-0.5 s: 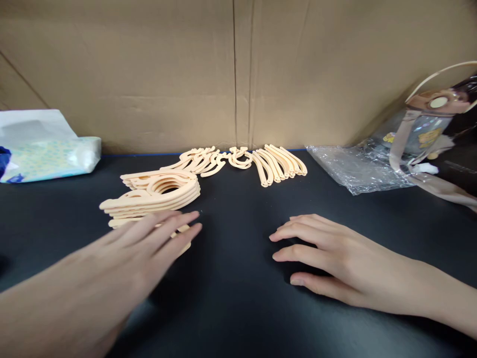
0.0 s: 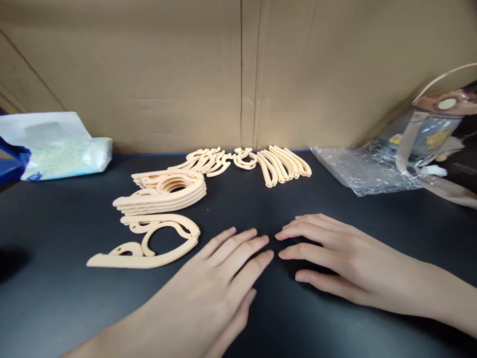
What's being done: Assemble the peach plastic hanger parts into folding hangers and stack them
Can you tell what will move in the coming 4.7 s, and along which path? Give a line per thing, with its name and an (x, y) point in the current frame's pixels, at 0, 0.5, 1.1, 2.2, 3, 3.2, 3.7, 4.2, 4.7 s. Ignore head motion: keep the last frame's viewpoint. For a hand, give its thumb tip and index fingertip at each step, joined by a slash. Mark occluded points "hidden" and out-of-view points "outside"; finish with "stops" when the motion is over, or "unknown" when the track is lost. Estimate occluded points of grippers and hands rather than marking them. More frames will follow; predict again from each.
peach notched hanger end piece: hidden hidden hidden hidden hidden (196, 162) (230, 165) (268, 261) (273, 255)
peach notched hanger end piece: hidden hidden hidden hidden hidden (188, 162) (224, 158) (264, 236) (265, 240)
left hand: (255, 283)/(274, 255) (189, 244)/(217, 218) (185, 242)/(217, 217) (250, 279)/(271, 268) (258, 268)/(271, 266) (258, 269)/(270, 266) (257, 275)/(271, 268) (252, 261)/(266, 236) (243, 254)/(259, 249)
right hand: (299, 272)/(281, 264) (300, 271)/(282, 263) (299, 270)/(282, 264) (214, 150)/(215, 150) (199, 151)/(194, 151) (199, 150)/(196, 149) (246, 144)/(253, 143) (280, 223)/(292, 235) (276, 226)/(271, 228)

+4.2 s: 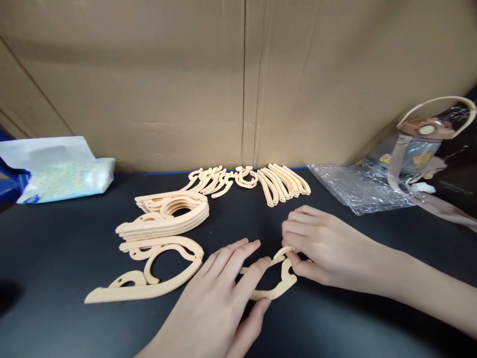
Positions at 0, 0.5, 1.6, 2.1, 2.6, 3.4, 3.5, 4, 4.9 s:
peach hanger hook: hidden hidden (245, 178) (260, 206) (267, 257) (267, 271) (267, 271) (267, 271) (295, 311)
peach curved hanger arm: hidden hidden hidden hidden hidden hidden hidden (275, 182) (260, 235)
peach curved hanger arm: hidden hidden hidden hidden hidden hidden hidden (281, 180) (266, 225)
peach notched hanger end piece: (277, 289) (281, 283) (276, 279) (276, 279) (276, 279) (276, 279) (276, 279) (276, 279) (282, 282)
left hand: (260, 290)/(274, 262) (251, 283)/(266, 276) (241, 284)/(264, 276) (242, 282)/(263, 280) (245, 278)/(274, 264) (247, 282)/(270, 267) (247, 283)/(271, 268) (249, 281)/(271, 271) (250, 303)/(285, 302)
right hand: (286, 247)/(299, 259) (282, 250)/(277, 251) (253, 177)/(257, 183) (273, 214)/(280, 222) (283, 262)/(285, 263) (260, 182)/(264, 171) (260, 182)/(264, 173) (265, 177)/(271, 167) (266, 236)/(273, 221)

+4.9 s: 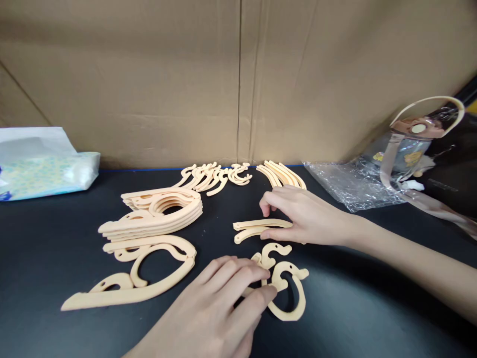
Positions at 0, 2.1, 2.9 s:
peach hanger hook: (291, 310) (308, 235) (302, 214)
peach curved hanger arm: (255, 233) (264, 232) (289, 254)
peach notched hanger end piece: (278, 281) (309, 333) (309, 333)
peach notched hanger end piece: (265, 262) (289, 334) (289, 334)
right hand: (261, 233)/(268, 218) (282, 271)/(287, 267) (281, 232)/(290, 235)

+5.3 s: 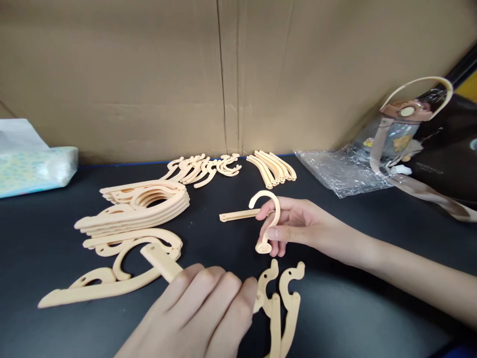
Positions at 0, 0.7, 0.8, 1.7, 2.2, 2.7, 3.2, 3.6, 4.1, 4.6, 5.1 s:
peach hanger hook: (274, 214) (277, 214) (281, 207) (286, 205) (281, 215) (288, 207) (283, 208) (270, 221) (275, 207) (278, 208) (270, 230)
peach curved hanger arm: (175, 273) (207, 249) (214, 237) (224, 258) (227, 260) (222, 248) (221, 250) (219, 246) (220, 247) (220, 246) (220, 238)
left hand: (230, 312)/(250, 287) (245, 254)/(254, 248) (249, 244)/(255, 242) (256, 257)/(257, 242) (262, 269)/(273, 249) (254, 250)/(262, 223) (254, 254)/(268, 233) (254, 249)/(264, 231) (252, 248)/(261, 230) (254, 249)/(264, 236) (255, 244)/(265, 229)
right hand: (262, 235)/(258, 222) (265, 236)/(273, 229) (270, 229)/(276, 220) (274, 228)/(279, 218) (268, 247)/(277, 232) (274, 226)/(282, 218) (270, 233)/(280, 225) (260, 243)/(249, 209) (267, 226)/(259, 202) (267, 224)/(266, 205) (258, 258)/(262, 228)

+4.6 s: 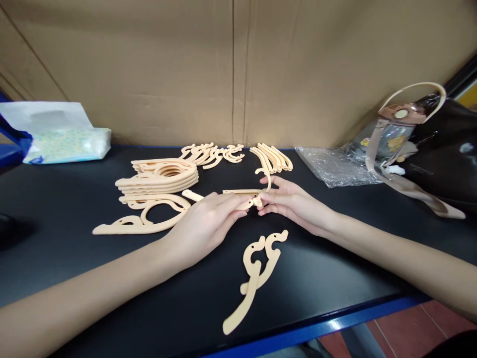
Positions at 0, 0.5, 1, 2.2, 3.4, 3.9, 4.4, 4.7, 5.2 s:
peach hanger hook: (268, 184) (259, 199) (268, 185) (269, 183) (244, 192) (241, 187) (240, 187) (237, 189) (242, 191)
peach curved hanger arm: (219, 203) (220, 197) (219, 204) (222, 208) (220, 247) (208, 249) stops
peach curved hanger arm: (244, 191) (244, 191) (244, 191) (244, 191) (244, 191) (276, 203) (297, 205) (271, 214) (270, 215)
left hand: (245, 210)/(254, 204) (245, 205)/(255, 198) (245, 209)/(253, 201) (241, 214)/(255, 205) (251, 221)/(248, 213) (250, 214)/(241, 209) (253, 218)/(242, 212) (246, 205)/(239, 213) (247, 207)/(247, 217)
right hand: (258, 194)/(259, 183) (247, 216)/(253, 198) (258, 196)/(260, 185) (253, 197)/(265, 189) (268, 185)/(268, 183) (286, 186)/(275, 187) (281, 198)/(277, 193) (266, 219)/(256, 212) (262, 225)/(260, 221)

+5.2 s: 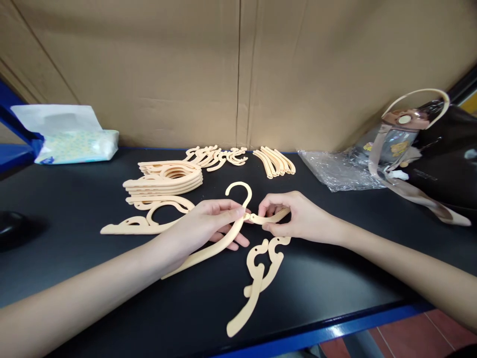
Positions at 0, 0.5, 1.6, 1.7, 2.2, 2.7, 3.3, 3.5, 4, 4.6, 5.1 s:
peach hanger hook: (247, 194) (251, 196) (249, 193) (249, 193) (252, 192) (253, 178) (260, 178) stops
peach curved hanger arm: (210, 251) (214, 250) (217, 250) (218, 249) (219, 246) (237, 223) (248, 214) (251, 211) stops
peach curved hanger arm: (274, 218) (273, 217) (273, 220) (273, 220) (273, 221) (278, 198) (282, 192) stops
left hand: (251, 210)/(251, 219) (254, 213)/(259, 217) (266, 219)/(249, 225) (265, 219)/(249, 226) (265, 221)/(254, 226) (251, 210)/(253, 205) (247, 220)/(255, 214) (246, 219)/(255, 214) (247, 219)/(252, 211) (248, 222)/(252, 213) (248, 224)/(254, 214)
right hand: (266, 227)/(264, 224) (258, 230)/(261, 227) (258, 233)/(261, 230) (257, 232)/(260, 230) (256, 232)/(257, 229) (263, 202)/(264, 201) (273, 192)/(275, 196) stops

